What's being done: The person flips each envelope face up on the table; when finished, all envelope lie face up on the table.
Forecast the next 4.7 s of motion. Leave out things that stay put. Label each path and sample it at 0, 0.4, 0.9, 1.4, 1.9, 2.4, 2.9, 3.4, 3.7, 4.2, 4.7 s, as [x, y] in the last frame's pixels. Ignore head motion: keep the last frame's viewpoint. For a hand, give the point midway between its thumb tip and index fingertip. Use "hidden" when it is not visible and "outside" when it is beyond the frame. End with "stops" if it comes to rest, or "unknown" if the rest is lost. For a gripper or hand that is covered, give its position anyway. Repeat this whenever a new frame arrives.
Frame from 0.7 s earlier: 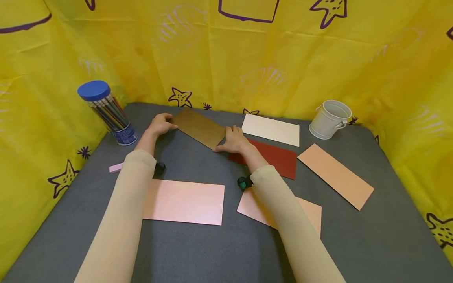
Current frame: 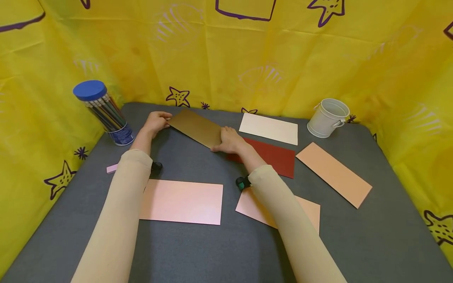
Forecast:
gold-brown envelope: [197, 129] [196, 127] [196, 124] [201, 115] [202, 115] [202, 119] stops
left hand: [166, 118] [166, 116] [167, 111] [170, 110] [172, 117] [170, 118] [169, 119] [168, 119] [168, 120] [168, 119] [174, 117]
right hand: [212, 139] [212, 140] [213, 134] [219, 121] [228, 122] [226, 126] [224, 127] [225, 128] [225, 127] [226, 125] [226, 123]

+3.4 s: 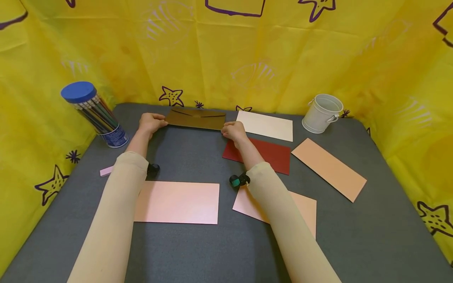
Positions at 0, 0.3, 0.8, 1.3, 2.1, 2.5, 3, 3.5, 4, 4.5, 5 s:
red envelope: [258, 155] [258, 155] [258, 155] [258, 155] [258, 155] [258, 155] [258, 155] [257, 153] [256, 151] [253, 145] [249, 137]
left hand: [161, 119] [161, 120] [161, 119] [167, 117] [216, 132] [223, 141] [224, 145] [225, 145] [222, 144] [219, 140] [215, 135]
right hand: [219, 127] [219, 126] [220, 124] [220, 122] [243, 126] [269, 139] [288, 153] [288, 155] [288, 153] [283, 148] [280, 139]

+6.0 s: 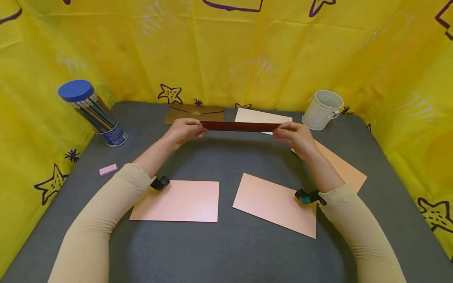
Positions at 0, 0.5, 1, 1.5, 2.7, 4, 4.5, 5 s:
red envelope: [240, 127] [230, 131] [215, 134] [197, 139] [189, 142] stops
left hand: [202, 126] [193, 126] [179, 124] [161, 133] [154, 136] [161, 134] [194, 152] [197, 184]
right hand: [274, 129] [263, 130] [249, 132] [227, 138] [217, 140] [216, 142] [210, 162] [209, 185]

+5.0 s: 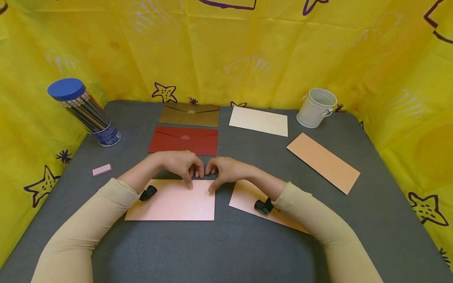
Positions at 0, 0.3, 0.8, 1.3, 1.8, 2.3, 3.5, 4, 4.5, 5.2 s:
pink envelope: [172, 200] [172, 200] [172, 200] [187, 182] [212, 164] [215, 147] [212, 128] [215, 133] [210, 141] [189, 156]
left hand: [193, 184] [191, 186] [190, 186] [188, 167] [179, 150] [178, 139] [172, 127] [174, 130] [170, 129] [155, 141]
right hand: [205, 184] [206, 191] [208, 189] [217, 166] [241, 151] [248, 141] [249, 132] [248, 132] [243, 134] [224, 146]

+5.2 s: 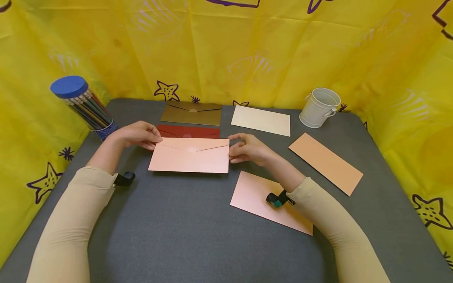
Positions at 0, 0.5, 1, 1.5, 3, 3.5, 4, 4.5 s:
pink envelope: [190, 155] [178, 165] [176, 173] stops
left hand: [157, 139] [146, 150] [144, 156] [143, 157] [196, 126] [217, 114] [230, 111] [231, 111]
right hand: [226, 145] [217, 155] [214, 162] [214, 165] [248, 128] [275, 117] [289, 114] [290, 119]

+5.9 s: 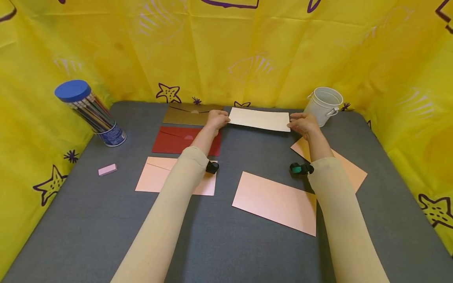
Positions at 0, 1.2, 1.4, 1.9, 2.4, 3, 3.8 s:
white envelope: [260, 119] [262, 108] [261, 109] [260, 114] [259, 115] [256, 117] [256, 118]

